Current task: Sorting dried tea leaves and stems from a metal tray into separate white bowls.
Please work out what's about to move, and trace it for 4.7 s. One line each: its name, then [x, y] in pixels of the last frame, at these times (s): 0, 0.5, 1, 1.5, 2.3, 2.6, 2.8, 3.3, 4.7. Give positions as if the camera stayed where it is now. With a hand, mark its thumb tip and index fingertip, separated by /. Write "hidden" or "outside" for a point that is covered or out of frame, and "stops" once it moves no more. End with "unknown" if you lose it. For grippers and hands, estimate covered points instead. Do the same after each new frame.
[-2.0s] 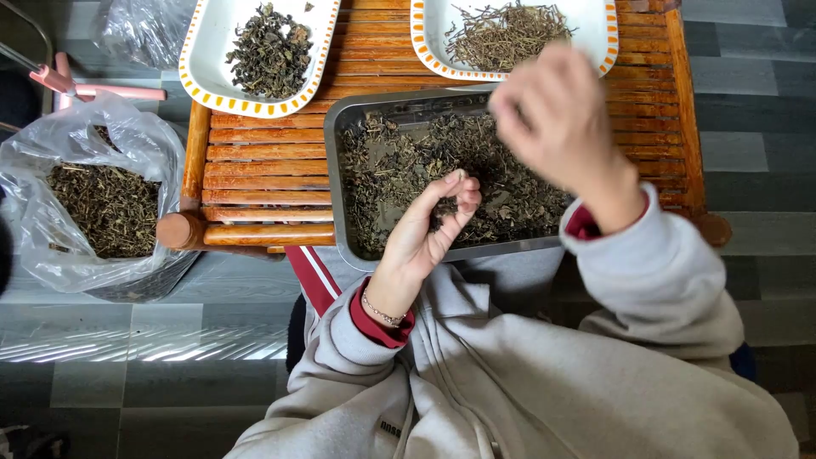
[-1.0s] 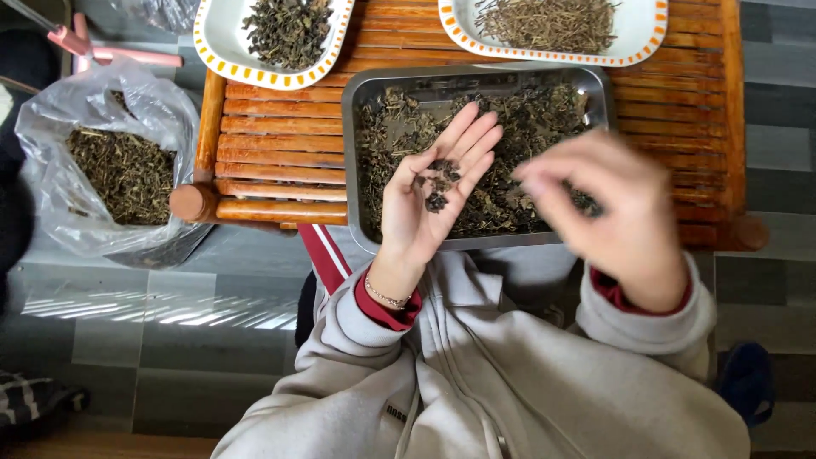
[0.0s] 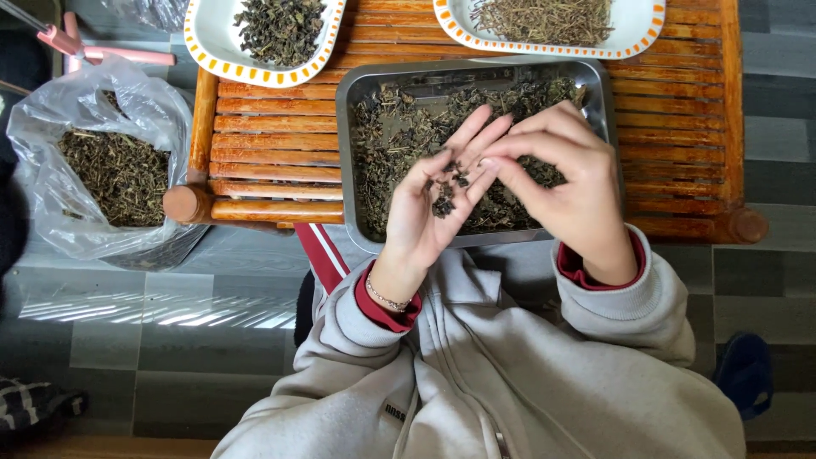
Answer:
small bunch of dark tea leaves: [445, 193] [465, 193] hidden hidden [269, 52] hidden hidden hidden hidden
left hand: [452, 152]/[485, 110] [473, 159]/[496, 137] [486, 169]/[500, 170] [495, 169]/[508, 183] [253, 7]/[255, 10] outside outside [260, 44]/[270, 45] [261, 29]/[260, 27]
right hand: [487, 155]/[489, 150] [493, 148]/[502, 148] [489, 157]/[495, 155] [508, 154]/[503, 161] [570, 61]/[559, 32] [563, 139]/[551, 113] [570, 146]/[557, 118] [567, 158]/[557, 136] [568, 165]/[555, 148]

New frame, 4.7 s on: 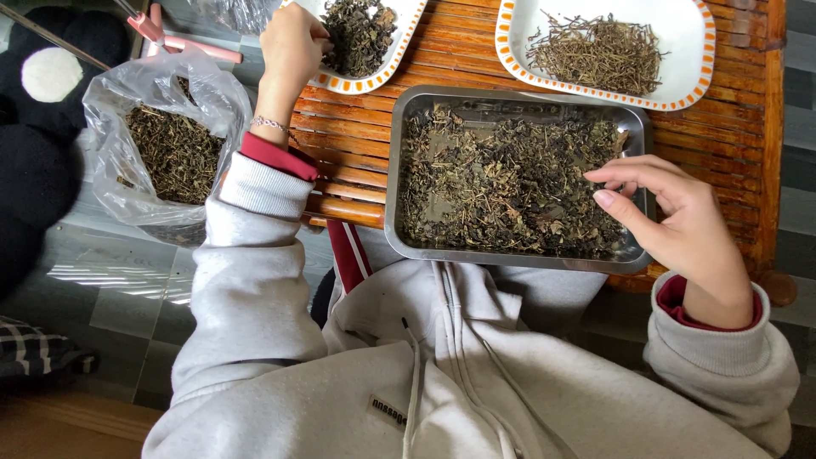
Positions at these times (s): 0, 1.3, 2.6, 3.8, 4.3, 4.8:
left hand: [327, 40]/[326, 38] [343, 69]/[338, 42] [319, 28]/[324, 30] [346, 39]/[345, 38] [321, 22]/[337, 29] [320, 8]/[327, 12]
right hand: [600, 197]/[590, 180] [593, 199]/[585, 183] [590, 203]/[582, 187] [586, 208]/[576, 192] stops

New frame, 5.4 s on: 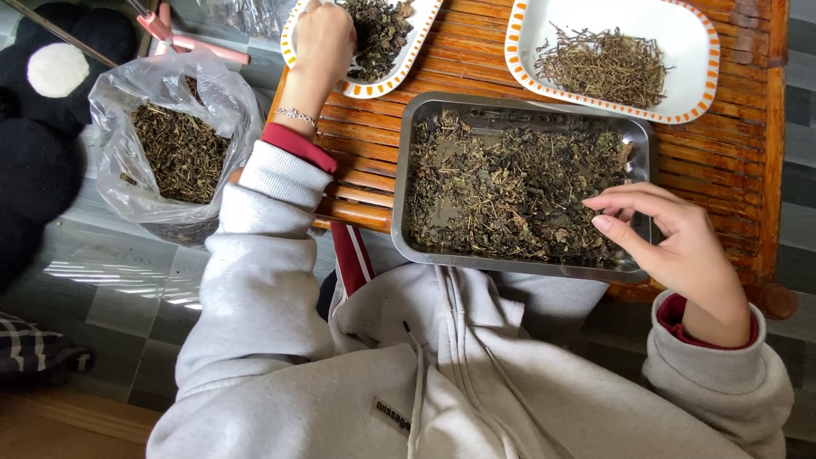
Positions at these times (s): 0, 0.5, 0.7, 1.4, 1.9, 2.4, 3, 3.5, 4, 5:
left hand: [343, 38]/[346, 43] [337, 35]/[344, 42] [325, 35]/[335, 49] [337, 4]/[335, 11] outside/[344, 6] outside [526, 3]/[525, 10] [554, 23]/[553, 17] [458, 217]/[476, 157] [482, 212]/[486, 175]
right hand: [598, 223]/[588, 208] [600, 223]/[590, 209] [603, 222]/[592, 209] [604, 223]/[593, 211] [603, 222]/[592, 210] [602, 224]/[592, 210] [610, 243]/[598, 226] [621, 257]/[610, 239] [552, 232]/[550, 195] [482, 223]/[494, 173]

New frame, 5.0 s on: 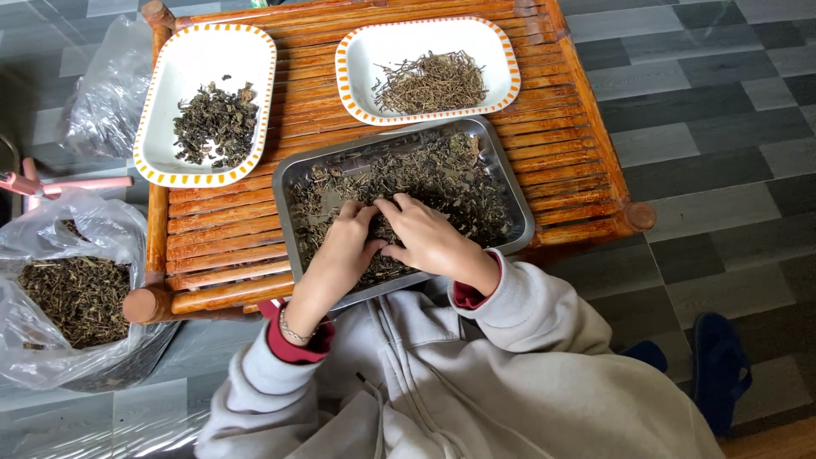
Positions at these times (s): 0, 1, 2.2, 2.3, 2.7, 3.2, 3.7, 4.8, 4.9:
handful of mixed tea leaves and stems: hidden hidden hidden hidden [406, 208] [379, 220] [378, 221] [369, 224] [370, 225]
left hand: [382, 242]/[375, 209] [367, 187]/[348, 154] [360, 196]/[357, 162] [364, 188]/[361, 160] [365, 195]/[365, 163] [355, 199]/[381, 175] [363, 202]/[375, 173] [343, 207]/[349, 176] [346, 209]/[353, 175]
right hand: [387, 251]/[380, 205] [401, 227]/[387, 196] [401, 234]/[397, 206] [410, 227]/[405, 201] [401, 228]/[402, 199] [374, 232]/[371, 201] [373, 238]/[374, 197] [388, 233]/[378, 206] [391, 233]/[380, 205]

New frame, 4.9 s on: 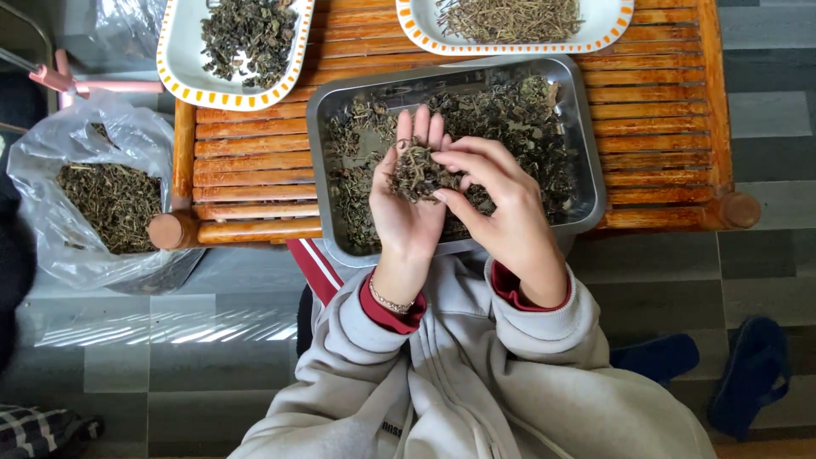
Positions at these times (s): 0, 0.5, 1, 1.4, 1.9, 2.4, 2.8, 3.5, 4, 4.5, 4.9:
handful of mixed tea leaves and stems: [417, 173] [437, 183] [444, 186] [444, 191] [448, 197] [448, 192] [441, 191] [443, 192] [445, 200] [442, 191] [442, 193]
left hand: [393, 152]/[405, 111] [420, 162]/[437, 128] [424, 164]/[447, 128] [428, 163]/[460, 131] [433, 169]/[466, 140] [435, 169]/[470, 137] [427, 169]/[460, 135] [431, 165]/[464, 134] [435, 165]/[456, 147] [429, 166]/[460, 136] [429, 159]/[461, 142]
right hand: [445, 191]/[438, 156] [455, 187]/[448, 137] [480, 169]/[473, 139] [492, 175]/[487, 160] [476, 178]/[471, 174] [513, 151]/[505, 143] [500, 147]/[504, 141] [471, 91]/[471, 89] [423, 163]/[431, 165] [429, 132]/[424, 130] [427, 132]/[426, 133]

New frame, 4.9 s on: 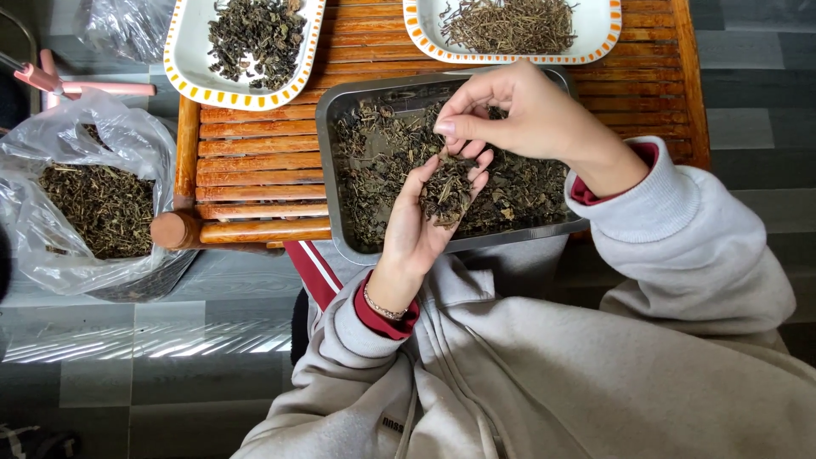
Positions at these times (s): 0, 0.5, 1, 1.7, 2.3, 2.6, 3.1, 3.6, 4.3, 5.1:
handful of mixed tea leaves and stems: [447, 190] [449, 192] [444, 188] [437, 197] [442, 191] [444, 190] [447, 190] [442, 190] [433, 204] [433, 209]
left hand: [436, 157]/[466, 142] [438, 155]/[463, 141] [430, 158]/[461, 133] [429, 157]/[449, 155] [431, 158]/[449, 153] [434, 157]/[454, 146] [440, 158]/[456, 142] [432, 158]/[451, 141] [433, 163]/[438, 167] [431, 168]/[438, 177]
right hand: [440, 128]/[438, 130] [436, 130]/[435, 131] [538, 1]/[548, 2] [440, 182]/[438, 174] [444, 147]/[444, 148] [448, 147]/[448, 147] [443, 139]/[441, 138] outside/[563, 14] [430, 196]/[436, 196] [438, 198]/[440, 193]

